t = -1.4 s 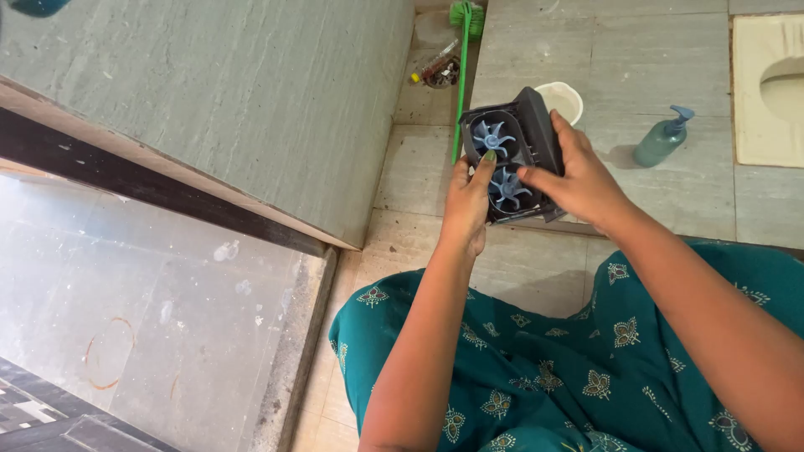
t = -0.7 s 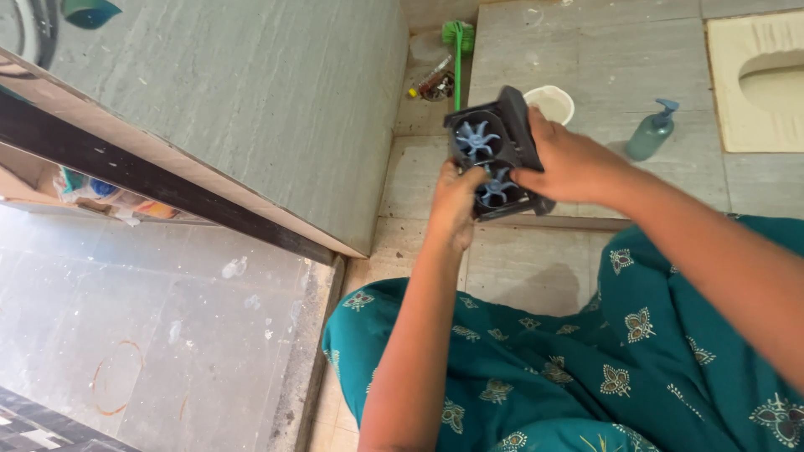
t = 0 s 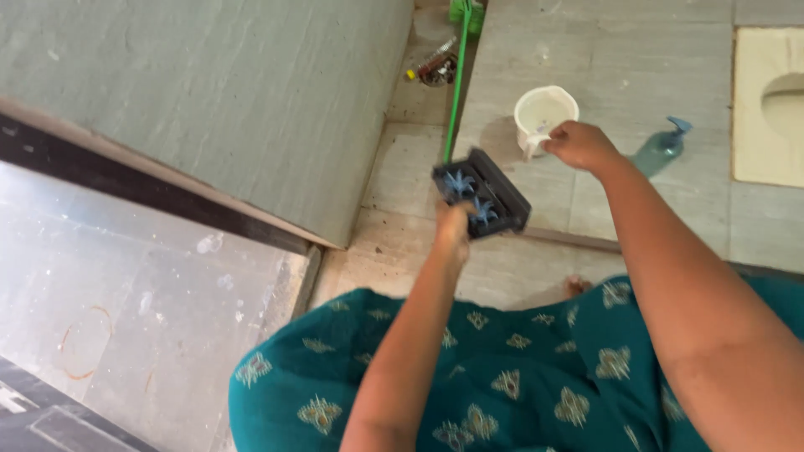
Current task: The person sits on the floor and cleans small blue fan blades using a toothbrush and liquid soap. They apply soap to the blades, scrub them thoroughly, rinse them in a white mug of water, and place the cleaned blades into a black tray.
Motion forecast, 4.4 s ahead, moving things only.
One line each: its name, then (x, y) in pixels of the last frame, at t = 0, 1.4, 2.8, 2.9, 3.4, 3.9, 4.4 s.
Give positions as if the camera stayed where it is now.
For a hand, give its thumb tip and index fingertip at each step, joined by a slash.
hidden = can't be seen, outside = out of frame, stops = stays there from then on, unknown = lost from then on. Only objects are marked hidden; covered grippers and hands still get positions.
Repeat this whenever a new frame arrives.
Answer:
white plastic mug: (545, 117) (581, 197) stops
left hand: (475, 210)/(460, 192) (485, 212)/(463, 201) (473, 204)/(474, 189) (475, 196)/(477, 186) (445, 191)/(453, 196) (479, 200)/(481, 197) (480, 215)/(481, 213)
right hand: (542, 146)/(554, 137) (578, 172)/(572, 173) (557, 142)/(555, 149) (514, 154)/(506, 167) (589, 176)/(589, 169) (514, 154)/(505, 173) (550, 134)/(540, 138)

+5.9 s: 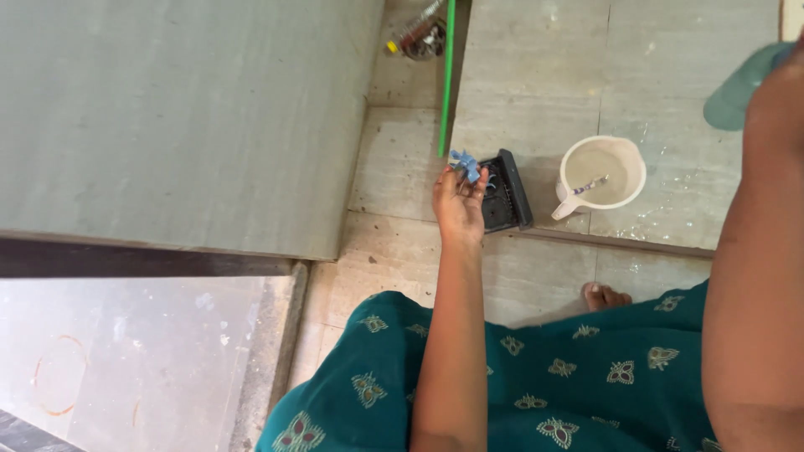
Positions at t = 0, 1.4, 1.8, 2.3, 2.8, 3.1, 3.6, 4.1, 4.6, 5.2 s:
small blue fan blade: (465, 166) hidden (388, 173) (391, 190) (404, 193) (395, 183) (399, 180) (417, 182) (448, 184) (448, 186)
green soap pump bottle: (741, 90) hidden hidden hidden hidden hidden outside hidden (697, 200) (638, 231)
left hand: (454, 170)/(455, 169) (424, 177)/(446, 159) (395, 168)/(390, 155) (375, 165)/(394, 157) (395, 153)/(400, 152) (378, 143)/(398, 141) (378, 146)/(414, 125) (396, 147)/(436, 127) (428, 143)/(472, 126) (427, 145)/(474, 126)
right hand: (774, 50)/(773, 45) (390, 255)/(409, 125) (441, 245)/(417, 152) (453, 239)/(421, 159) (449, 255)/(409, 188) (453, 246)/(420, 179) (465, 239)/(438, 163) (539, 91)/outside (693, 117)/(760, 101) (659, 163)/(694, 155)

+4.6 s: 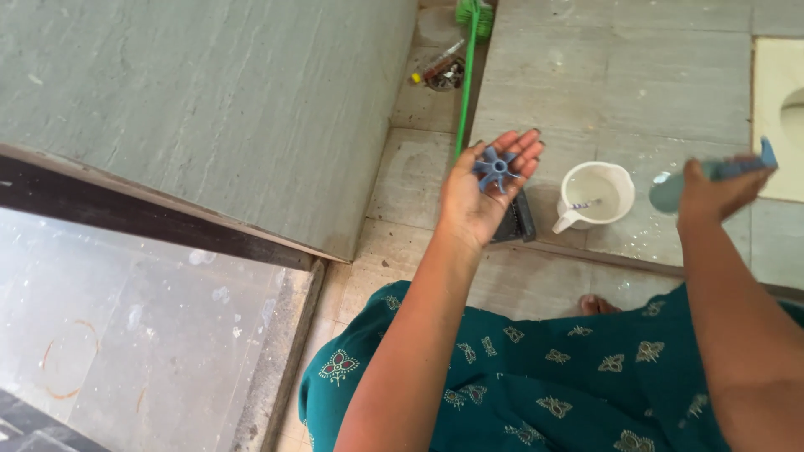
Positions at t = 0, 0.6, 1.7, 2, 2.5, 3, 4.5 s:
small blue fan blade: (496, 168) (498, 167) (487, 168) (475, 174) (455, 170) (475, 184) (487, 187)
green soap pump bottle: (697, 182) (650, 220) (668, 265) stops
white and purple toothbrush: (584, 205) (584, 205) (667, 125) (622, 104) (469, 254) (486, 252) (536, 246)
left hand: (477, 141)/(515, 132) (479, 140)/(518, 129) (467, 147)/(496, 144) (454, 154)/(482, 147) (434, 147)/(467, 138) (439, 145)/(477, 157) (467, 139)/(493, 158)
right hand: (689, 167)/(745, 157) (660, 206)/(691, 201) (729, 96)/(739, 80) (681, 136)/(669, 138) (564, 217)/(554, 213) (557, 209)/(554, 207) (608, 208)/(599, 207)

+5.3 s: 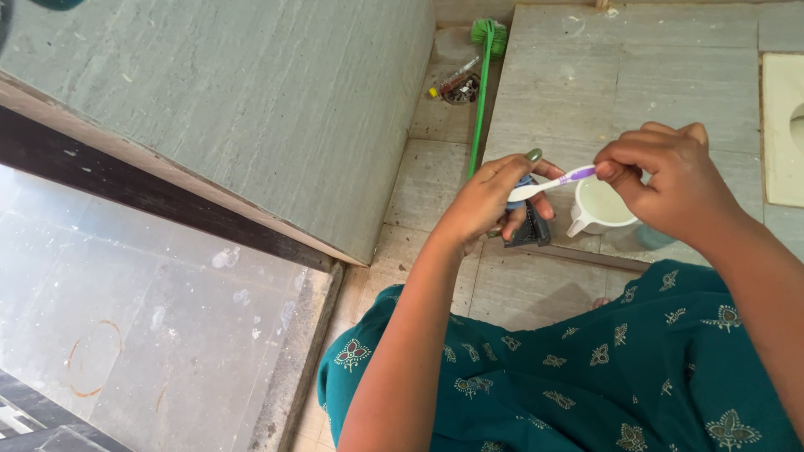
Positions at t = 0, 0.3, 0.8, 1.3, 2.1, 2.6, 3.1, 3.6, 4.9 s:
white and purple toothbrush: (559, 181) (563, 175) (563, 166) (571, 175) (567, 169) (567, 171) (565, 184) (563, 176) (575, 162)
left hand: (527, 154)/(557, 177) (518, 149)/(560, 174) (522, 157)/(564, 198) (521, 157)/(565, 195) (498, 136)/(556, 179) (502, 146)/(543, 175) (508, 148)/(552, 164) (503, 141)/(572, 178) (501, 136)/(565, 135)
right hand: (597, 171)/(606, 177) (603, 163)/(615, 170) (618, 151)/(620, 162) (623, 160)/(619, 169) (598, 162)/(613, 168) (598, 162)/(611, 177) (598, 170)/(606, 175) (600, 160)/(614, 162) (610, 154)/(618, 153)

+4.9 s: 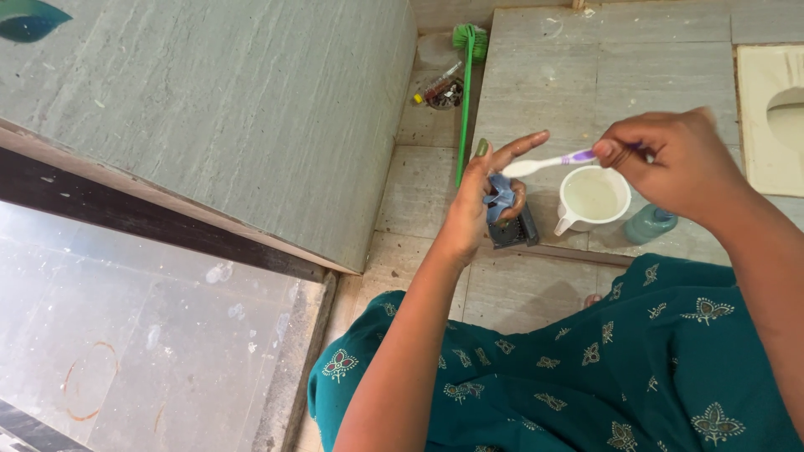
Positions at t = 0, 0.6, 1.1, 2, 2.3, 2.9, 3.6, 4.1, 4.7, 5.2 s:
small blue fan blade: (499, 197) (494, 181) (496, 190) (507, 206) (506, 206) (493, 193) (499, 198) (500, 198) (485, 176) (492, 180)
white and purple toothbrush: (558, 161) (535, 162) (545, 175) (543, 171) (547, 171) (568, 153) (553, 167) (554, 168) (544, 165) (542, 167)
left hand: (480, 139)/(545, 135) (475, 145)/(510, 167) (480, 149)/(524, 181) (481, 151)/(522, 211) (475, 150)/(519, 209) (462, 145)/(508, 201) (481, 158)/(535, 171) (489, 163)/(532, 149) (464, 144)/(506, 142) (480, 148)/(514, 156)
right hand: (591, 152)/(600, 151) (575, 151)/(593, 155) (582, 159)/(593, 156) (579, 158)/(593, 161) (583, 160)/(596, 160) (605, 141)/(611, 139) (588, 156)/(597, 152) stops

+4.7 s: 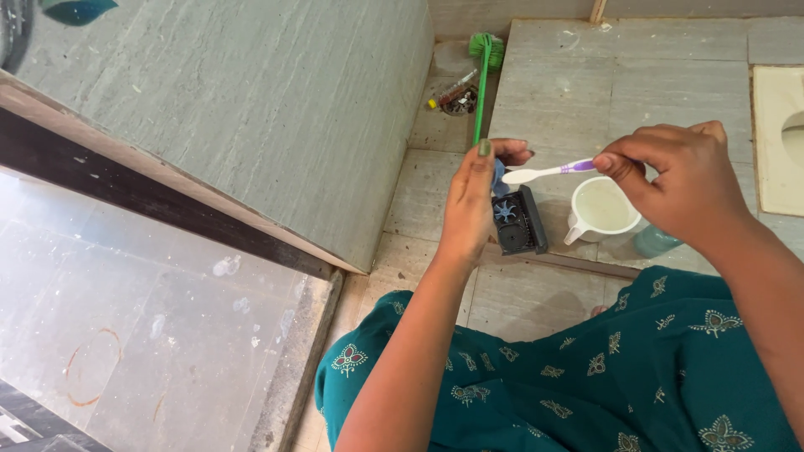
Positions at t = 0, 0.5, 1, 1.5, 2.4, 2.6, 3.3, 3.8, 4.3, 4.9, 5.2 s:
small blue fan blade: (499, 178) (505, 182) (499, 184) (498, 187) (500, 203) (500, 204) (499, 193) (497, 185) (476, 174) (479, 172) (479, 179)
white and purple toothbrush: (555, 171) (554, 173) (550, 184) (556, 190) (554, 175) (555, 181) (560, 164) (555, 186) (532, 168) (526, 171) (525, 164)
left hand: (480, 146)/(520, 146) (495, 150)/(527, 160) (485, 143)/(527, 152) (489, 153)/(525, 174) (505, 171)/(512, 206) (505, 177)/(510, 206) (487, 164)/(510, 189) (494, 184)/(509, 157) (463, 172)/(493, 161) (465, 151)/(494, 157) (459, 155)/(495, 173)
right hand: (594, 164)/(606, 168) (599, 162)/(610, 166) (589, 174)/(609, 172) (594, 178)/(608, 166) (595, 160)/(606, 170) (601, 162)/(606, 171) (601, 160)/(615, 164) (595, 177)/(607, 175) (565, 177)/(576, 184) (561, 183)/(574, 192) (556, 179)/(578, 178)

